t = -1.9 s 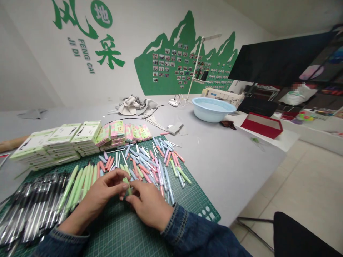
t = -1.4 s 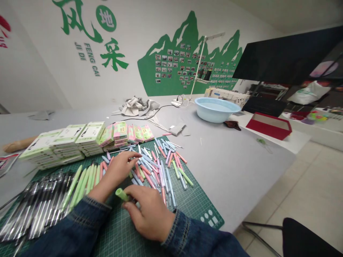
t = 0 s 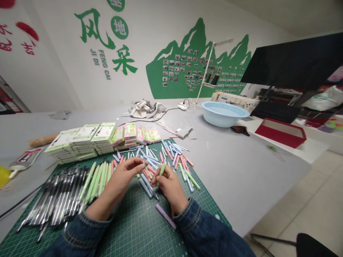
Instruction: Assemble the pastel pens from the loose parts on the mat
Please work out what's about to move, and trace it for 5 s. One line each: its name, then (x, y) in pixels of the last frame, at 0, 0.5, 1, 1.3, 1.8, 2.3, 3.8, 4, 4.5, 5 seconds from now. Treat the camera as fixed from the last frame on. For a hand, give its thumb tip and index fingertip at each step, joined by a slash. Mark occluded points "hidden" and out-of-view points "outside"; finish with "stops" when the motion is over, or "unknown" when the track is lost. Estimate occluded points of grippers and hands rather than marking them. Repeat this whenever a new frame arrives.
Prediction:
green pen barrel: (162, 169) (156, 177) (170, 166) (186, 160) (184, 160) (186, 160) (172, 166) (166, 168) (168, 169) (164, 170)
small white pen plunger: hidden hidden hidden hidden hidden hidden (164, 167) (159, 167) (155, 171) (151, 172)
left hand: (146, 165)/(146, 164) (148, 180)/(148, 183) (121, 157)/(123, 158) (151, 158)/(154, 159) (159, 155)/(160, 157) (158, 156)/(160, 158) (162, 165)/(161, 164) (156, 167)/(155, 168) (153, 169)/(153, 169) (155, 171)/(155, 171)
right hand: (157, 179)/(157, 175) (145, 185)/(147, 185) (162, 169)/(163, 172) (176, 161)/(178, 163) (175, 161)/(177, 163) (176, 160)/(178, 163) (162, 167)/(164, 166) (159, 171)/(160, 167) (160, 170)/(158, 173) (155, 174)/(158, 174)

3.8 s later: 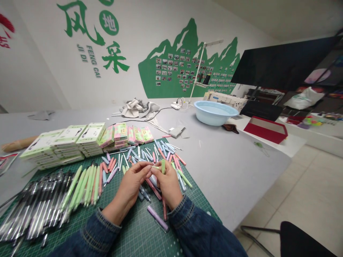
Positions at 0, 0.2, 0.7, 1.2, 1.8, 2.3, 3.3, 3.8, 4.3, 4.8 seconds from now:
green pen barrel: (163, 166) (157, 169) (159, 169) (155, 171) (147, 172) (143, 174) (154, 167) (153, 167) (153, 167) (150, 169)
small white pen plunger: (155, 168) (149, 168) (146, 172) (142, 173) (138, 164) hidden hidden hidden hidden hidden
left hand: (153, 166)/(152, 164) (146, 168)/(145, 169) (143, 171)/(144, 171) (146, 172)/(146, 172) (138, 168)/(139, 164) (140, 169)/(142, 170) (131, 159)/(125, 158) (123, 161)/(119, 158) (125, 159)/(122, 161) (137, 161)/(141, 159)
right hand: (153, 168)/(155, 167) (150, 172)/(151, 168) (151, 171)/(149, 174) (145, 175)/(149, 175) (144, 178)/(139, 174) (141, 178)/(137, 180) (150, 171)/(149, 168) (149, 171)/(148, 169) (149, 172)/(148, 169) (147, 175)/(144, 171)

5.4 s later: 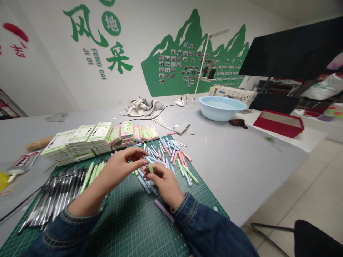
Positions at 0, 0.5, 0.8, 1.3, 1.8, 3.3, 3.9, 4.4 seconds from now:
green pen front tube: (132, 168) (132, 168) (132, 168) (132, 168) (132, 168) (131, 164) (129, 156) (133, 147)
thin pen refill: (147, 158) (144, 165) (144, 168) (154, 161) (154, 161) (153, 162) (152, 163) (149, 164)
left hand: (147, 160)/(147, 156) (148, 161)/(145, 168) (144, 166)/(141, 173) (145, 149)/(146, 149) (146, 144)/(148, 142) (133, 165)/(130, 168) (130, 162)/(129, 162) (135, 148)/(136, 144)
right hand: (148, 175)/(144, 171) (145, 176)/(142, 178) (143, 178)/(140, 177) (155, 164)/(150, 165) (155, 163)/(150, 164) (154, 165)/(149, 166) (154, 165)/(149, 166) (150, 168)/(146, 169)

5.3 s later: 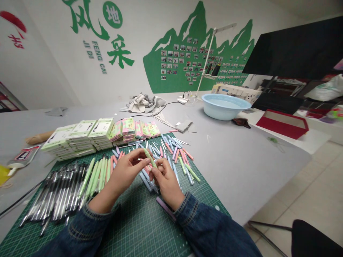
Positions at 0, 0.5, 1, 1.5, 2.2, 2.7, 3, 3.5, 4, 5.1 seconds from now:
green pen barrel: (155, 167) (155, 169) (153, 169) (155, 168) (161, 164) (158, 166) (157, 166) (158, 167) (157, 168) (158, 165)
green pen front tube: (148, 156) (149, 158) (146, 154) (130, 149) (128, 159) (127, 167) stops
green pen front tube: (137, 167) (137, 167) (137, 167) (137, 167) (137, 168) (138, 153) (139, 140) (147, 145) (150, 157) (125, 134)
thin pen refill: hidden hidden hidden (153, 163) (160, 159) (156, 161) (155, 162) (155, 161) hidden (155, 161)
left hand: (151, 160)/(152, 160) (151, 160)/(154, 157) (147, 157)/(148, 154) (134, 153)/(132, 153) (139, 162)/(135, 166) (141, 151)/(140, 150) (139, 138)/(140, 136) (150, 148)/(150, 146) (151, 157)/(152, 155) (124, 133)/(124, 130)
right hand: (152, 167)/(154, 168) (150, 171)/(151, 173) (148, 172)/(148, 167) (151, 169)/(149, 168) (157, 163)/(155, 162) (153, 166)/(152, 165) (152, 167)/(151, 166) (152, 167)/(151, 166) (153, 167)/(157, 169) (155, 166)/(153, 164)

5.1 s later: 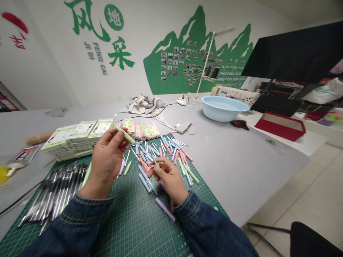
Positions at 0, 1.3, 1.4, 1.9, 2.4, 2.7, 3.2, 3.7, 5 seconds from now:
green pen barrel: (158, 166) (164, 162) (163, 162) (163, 162) (156, 167) (155, 168) (154, 168) (152, 169) (155, 180)
green pen front tube: (125, 135) (143, 165) (143, 165) (141, 162) (133, 147) (135, 148) (147, 158) (145, 159) (147, 161)
thin pen refill: (155, 161) (162, 156) (162, 156) (161, 157) (153, 162) (152, 163) hidden hidden hidden
left hand: (124, 134)/(125, 131) (145, 167)/(149, 167) (145, 166)/(148, 167) (140, 163)/(141, 163) (132, 142)/(135, 142) (134, 143)/(137, 143) (149, 155)/(149, 156) (149, 160)/(150, 160) (148, 161)/(152, 156)
right hand: (155, 167)/(152, 165) (160, 162)/(159, 160) (160, 162)/(160, 159) (160, 162)/(158, 160) (152, 168)/(150, 166) (152, 169)/(149, 166) (151, 171)/(154, 167) (151, 169)/(150, 173) (150, 170)/(149, 168)

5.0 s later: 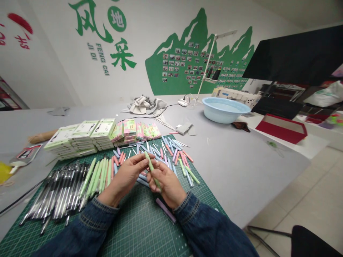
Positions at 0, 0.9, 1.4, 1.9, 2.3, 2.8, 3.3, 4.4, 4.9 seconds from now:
green pen barrel: (156, 180) (155, 184) (147, 170) (143, 172) (92, 169) (105, 181) (125, 199) hidden hidden
green pen front tube: (149, 161) (146, 162) (135, 160) (135, 158) (96, 159) (95, 166) (129, 170) hidden hidden
left hand: (149, 161)/(153, 157) (146, 158)/(149, 155) (133, 157)/(134, 154) (136, 156)/(140, 152) (98, 165)/(96, 166) (93, 170)/(92, 168) (132, 174)/(134, 172) (113, 165)/(114, 164) (133, 166)/(136, 168)
right hand: (151, 170)/(150, 168) (152, 172)/(146, 174) (150, 174)/(144, 170) (146, 180)/(140, 171) (157, 167)/(155, 165) (159, 166)/(157, 165) (122, 218)/(114, 200) (143, 176)/(138, 176) (156, 164)/(151, 164)

